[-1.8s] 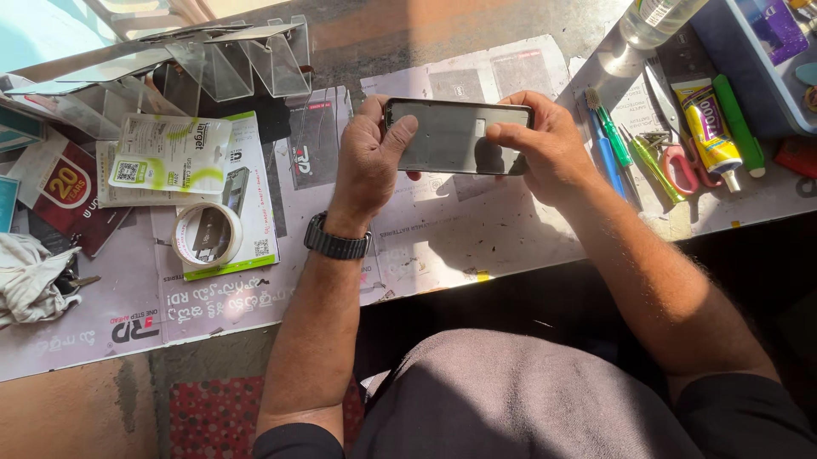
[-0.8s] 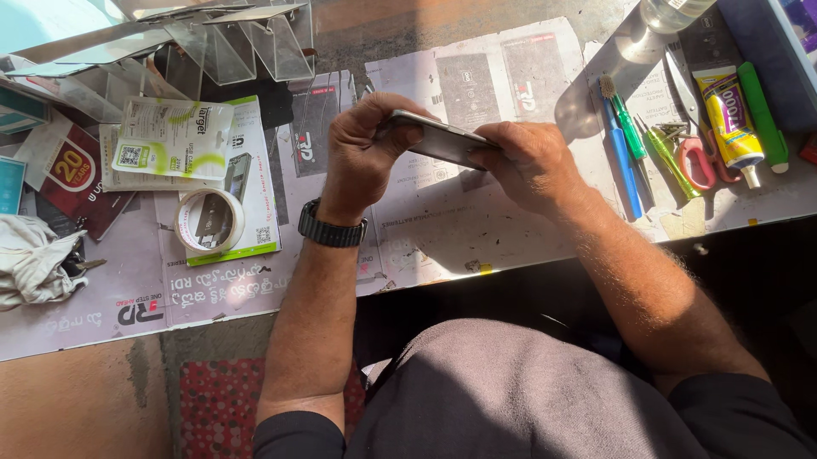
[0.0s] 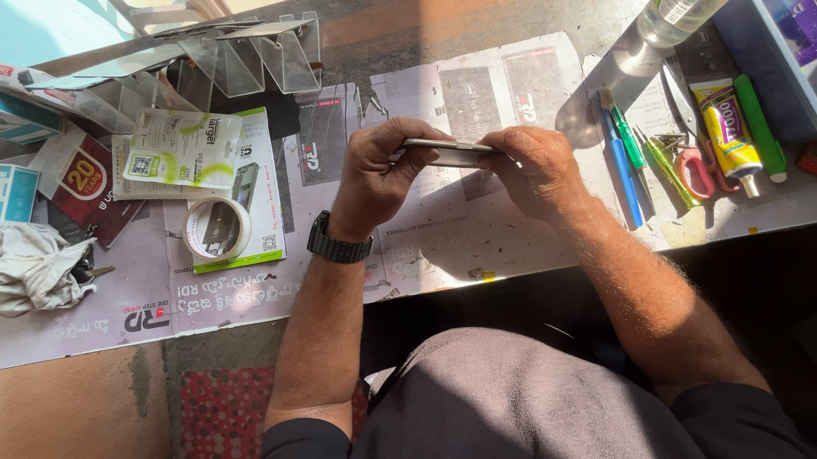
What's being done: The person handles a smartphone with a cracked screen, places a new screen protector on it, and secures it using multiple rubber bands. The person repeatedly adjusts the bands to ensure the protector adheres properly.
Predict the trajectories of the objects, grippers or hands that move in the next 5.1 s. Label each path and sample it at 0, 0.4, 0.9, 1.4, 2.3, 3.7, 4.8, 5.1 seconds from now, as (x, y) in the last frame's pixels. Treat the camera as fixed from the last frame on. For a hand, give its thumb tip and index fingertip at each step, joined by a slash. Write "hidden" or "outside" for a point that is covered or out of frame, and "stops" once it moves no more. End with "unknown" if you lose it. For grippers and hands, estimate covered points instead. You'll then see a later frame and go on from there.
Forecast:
gold smartphone: (449, 152) (439, 157) (453, 145) (454, 135) (484, 137) (475, 151) (469, 126) (415, 153)
left hand: (437, 151)/(445, 143) (445, 163)/(449, 155) (434, 138)/(432, 126) (401, 112)/(422, 104) (431, 140)/(440, 117) (429, 119)/(420, 122) (423, 129)/(427, 99) (384, 127)/(393, 109)
right hand: (480, 160)/(483, 144) (465, 160)/(461, 141) (489, 140)/(497, 133) (482, 151)/(486, 130) (515, 152)/(510, 134) (500, 155)/(496, 142) (521, 124)/(502, 127) (521, 179)/(531, 144)

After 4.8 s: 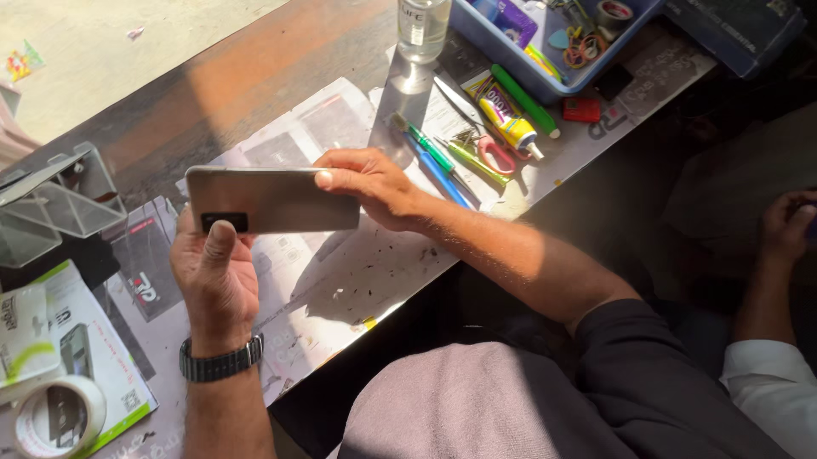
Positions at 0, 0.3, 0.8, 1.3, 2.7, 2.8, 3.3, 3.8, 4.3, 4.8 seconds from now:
gold smartphone: (273, 200) (244, 239) (248, 248) (243, 247) (236, 247) (232, 245) (240, 202) stops
left hand: (219, 225)/(218, 191) (197, 228)/(199, 208) (178, 220)/(220, 192) (183, 223)/(221, 194) (194, 226)/(241, 196) (187, 224)/(235, 194) (191, 210)/(187, 186) (193, 209)/(189, 191) stops
right hand: (322, 180)/(312, 186) (337, 231)/(333, 197) (575, 60)/(579, 24) (576, 44)/(577, 36) (348, 180)/(347, 168) (328, 199)/(326, 180) (300, 225)/(290, 214) (319, 234)/(292, 216) (313, 226)/(296, 218) (312, 231)/(292, 227)

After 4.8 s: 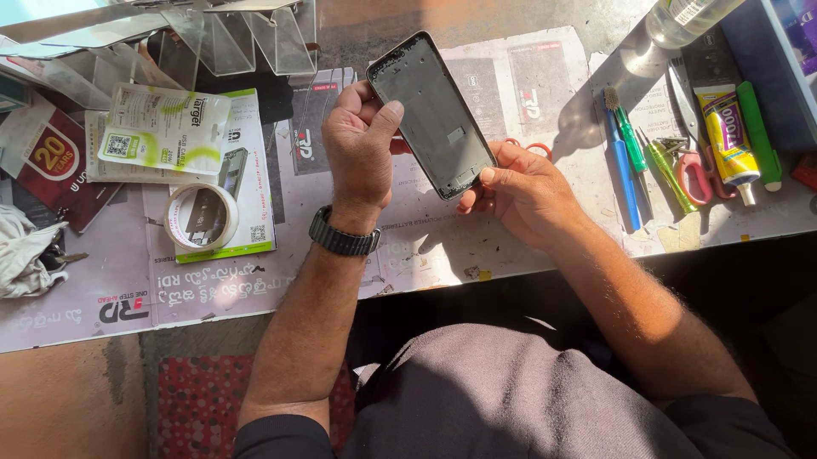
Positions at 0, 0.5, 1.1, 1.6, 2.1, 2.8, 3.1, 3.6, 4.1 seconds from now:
gold smartphone: (431, 115) (434, 114) (421, 136) (437, 145) (446, 151) (458, 173) (461, 176) (461, 173) (443, 153)
tangled red rubber bands: (511, 142) (511, 142) (511, 142) (516, 154) (509, 149) (486, 145) (501, 137) (519, 127) hidden
left hand: (395, 105)/(392, 82) (410, 105)/(408, 78) (413, 123)/(385, 60) (429, 128)/(440, 127) (468, 144)/(457, 134) (485, 171)/(484, 156) (484, 169)/(482, 162) (479, 162)/(478, 162) (459, 135)/(452, 138)
right hand: (486, 171)/(463, 158) (484, 170)/(461, 158) (517, 142)/(508, 130) (536, 143)/(536, 136) (520, 137)/(519, 114) (497, 137)/(501, 115) (529, 112)/(533, 108) (594, 74)/(610, 67) (546, 113)/(549, 106)

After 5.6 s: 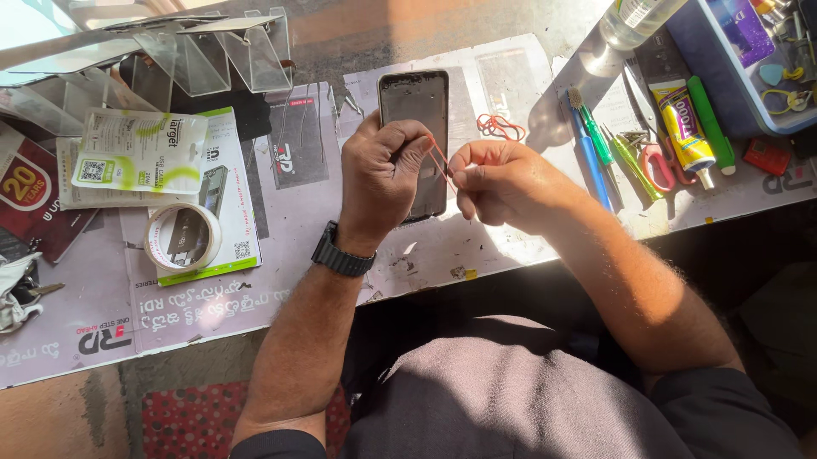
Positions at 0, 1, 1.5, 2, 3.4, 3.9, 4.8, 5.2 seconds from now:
gold smartphone: (419, 143) (431, 184) (422, 172) (377, 134) (357, 136) (350, 130) (365, 148) (332, 130)
single red rubber band: (440, 163) (461, 136) (436, 155) (417, 167) (449, 213) (440, 219) (464, 214) (434, 201)
left hand: (432, 138)/(431, 138) (445, 171)/(426, 137) (427, 156)/(399, 125) (347, 109)/(315, 90) (320, 102)/(301, 83) (306, 101)/(285, 79) (318, 129)/(277, 102) (276, 110)/(245, 83)
right hand: (463, 171)/(459, 176) (451, 153)/(453, 122) (451, 198)/(453, 179) (461, 239)/(470, 225) (536, 336)/(543, 321) (571, 306)/(554, 312) (614, 270)/(531, 220) (613, 276)/(535, 246)

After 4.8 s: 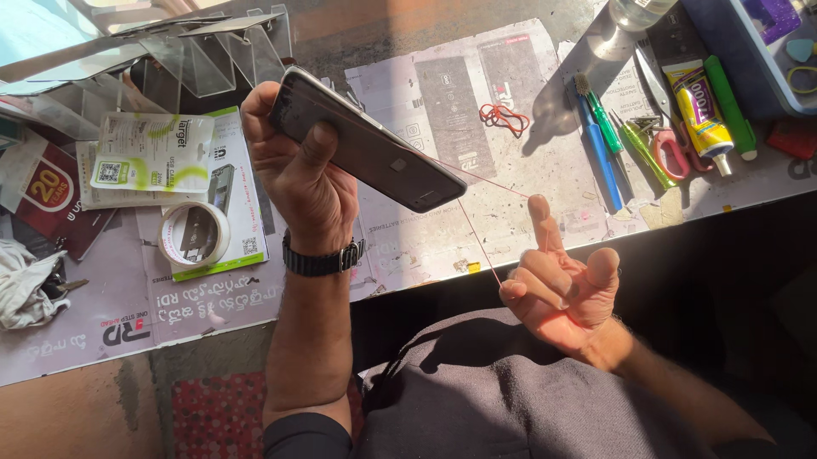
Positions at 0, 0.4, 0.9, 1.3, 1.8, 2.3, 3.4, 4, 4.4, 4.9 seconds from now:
gold smartphone: (369, 140) (338, 124) (336, 122) (342, 131) (486, 255) (482, 245) (462, 285) (435, 192) (429, 181) (436, 182)
single red rubber band: (467, 204) (438, 192) (429, 197) (440, 197) (478, 255) (508, 227) (482, 295) (443, 166) (436, 149) (442, 146)
left hand: (322, 122)/(282, 97) (283, 105)/(254, 80) (284, 99)/(261, 77) (290, 111)/(246, 81) (472, 306)/(444, 291) (481, 339)/(474, 276) (482, 231)/(488, 205) (405, 125)/(394, 107) (386, 116)/(372, 99) (397, 118)/(385, 99)
right hand: (625, 261)/(539, 210) (625, 268)/(544, 237) (618, 306)/(558, 284) (622, 260)/(528, 218) (548, 207)/(474, 192) (511, 203)/(503, 137) (488, 258)/(456, 206) (477, 222)/(463, 184) (488, 218)/(479, 178) (508, 205)/(510, 155)

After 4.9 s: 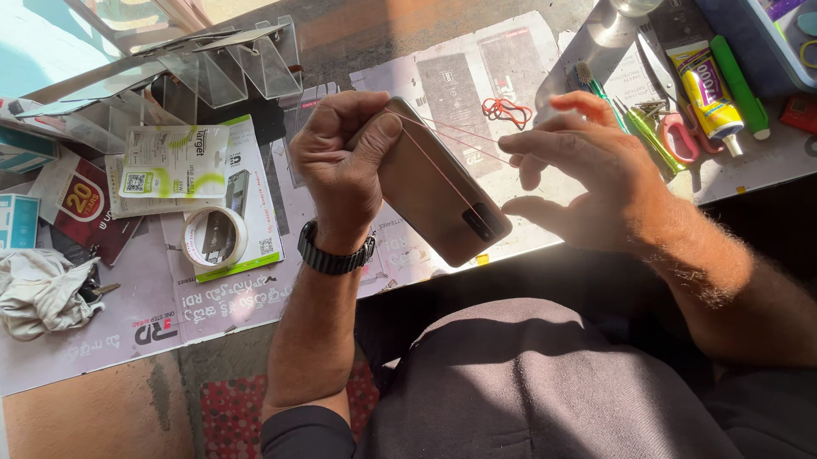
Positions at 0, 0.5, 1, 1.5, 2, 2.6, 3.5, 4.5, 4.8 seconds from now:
gold smartphone: (434, 181) (468, 293) (440, 325) (431, 323) (435, 323) (425, 304) (416, 308) (395, 215) (431, 186)
single red rubber band: (437, 145) (483, 271) (463, 272) (463, 251) (468, 249) (448, 225) (442, 226) hidden hidden
left hand: (393, 121)/(380, 103) (471, 219)/(469, 200) (454, 257)/(450, 235) (451, 268)/(447, 246) (459, 266)/(473, 197) (439, 242)/(439, 216) (429, 244)/(431, 221) (346, 162)/(337, 158) (351, 160)/(397, 158)
right hand: (505, 201)/(503, 151) (480, 190)/(484, 184) (475, 193)/(503, 169) (462, 147)/(490, 120) (454, 105)/(468, 100) (452, 91)/(467, 89) (450, 129)/(468, 117) (466, 244)/(449, 207) (442, 181)/(436, 169)

